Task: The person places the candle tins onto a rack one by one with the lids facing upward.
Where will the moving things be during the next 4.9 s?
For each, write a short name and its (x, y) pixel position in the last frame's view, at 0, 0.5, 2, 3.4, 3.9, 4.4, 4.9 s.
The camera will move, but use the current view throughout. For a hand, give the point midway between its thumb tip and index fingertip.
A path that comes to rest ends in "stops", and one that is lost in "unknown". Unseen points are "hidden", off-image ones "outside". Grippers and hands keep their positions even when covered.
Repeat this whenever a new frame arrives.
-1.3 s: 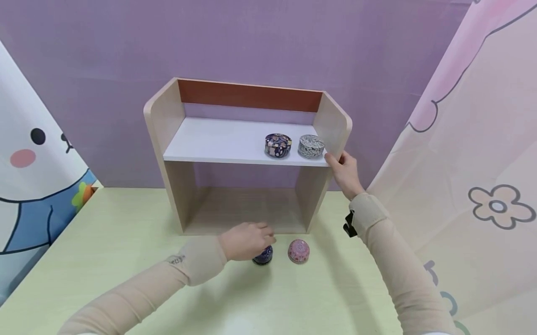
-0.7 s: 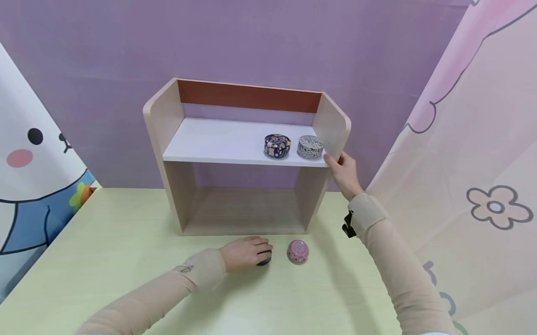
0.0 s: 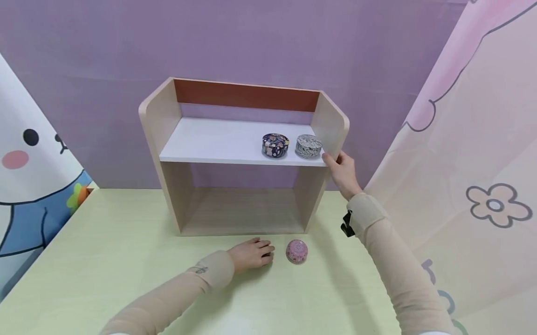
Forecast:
dark purple candle tin: (262, 254) (263, 253) (261, 249) (254, 238) stops
left hand: (259, 261) (261, 260) (261, 251) (256, 240) stops

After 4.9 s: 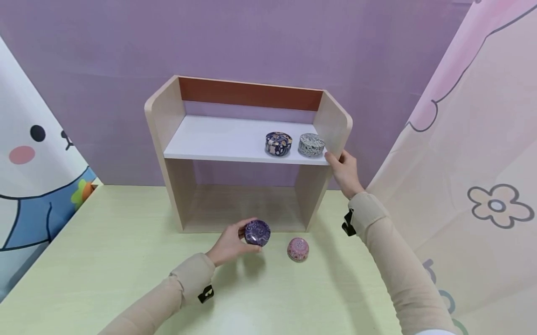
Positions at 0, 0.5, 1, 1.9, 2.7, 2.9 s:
dark purple candle tin: (257, 233) (258, 229) (257, 220) (250, 192) (242, 156) (243, 147)
left hand: (259, 234) (261, 232) (260, 222) (253, 194) (246, 156) (246, 147)

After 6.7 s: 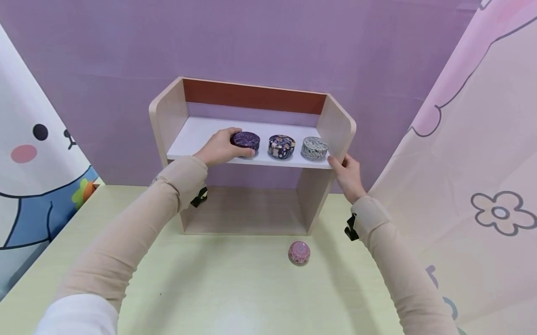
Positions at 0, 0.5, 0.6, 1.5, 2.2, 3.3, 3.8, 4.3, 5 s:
left hand: (246, 140) (246, 139) (246, 139) (243, 130) (267, 194) (290, 257) (303, 258) stops

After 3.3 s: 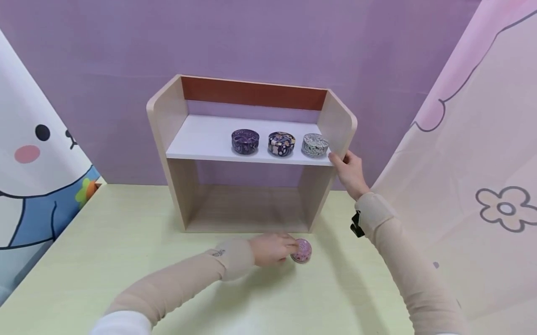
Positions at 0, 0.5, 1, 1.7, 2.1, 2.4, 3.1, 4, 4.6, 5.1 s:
pink candle tin: (301, 250) hidden hidden hidden hidden hidden (298, 242) (272, 232) (271, 232) (265, 229)
left hand: (291, 255) (304, 256) (307, 255) (304, 255) (304, 254) (306, 251) (295, 240) (274, 233) (273, 233) (267, 230)

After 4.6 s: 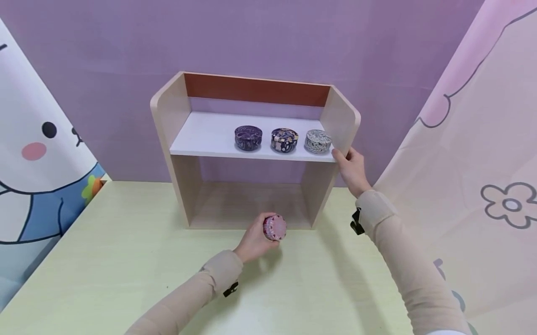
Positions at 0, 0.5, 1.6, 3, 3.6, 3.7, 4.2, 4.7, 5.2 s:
pink candle tin: (274, 228) (268, 225) (243, 210) (213, 158) (203, 136) (203, 133) (205, 128) (205, 133) (205, 134)
left hand: (276, 229) (270, 227) (246, 211) (217, 157) (206, 135) (207, 132) (209, 125) (206, 130) (207, 131)

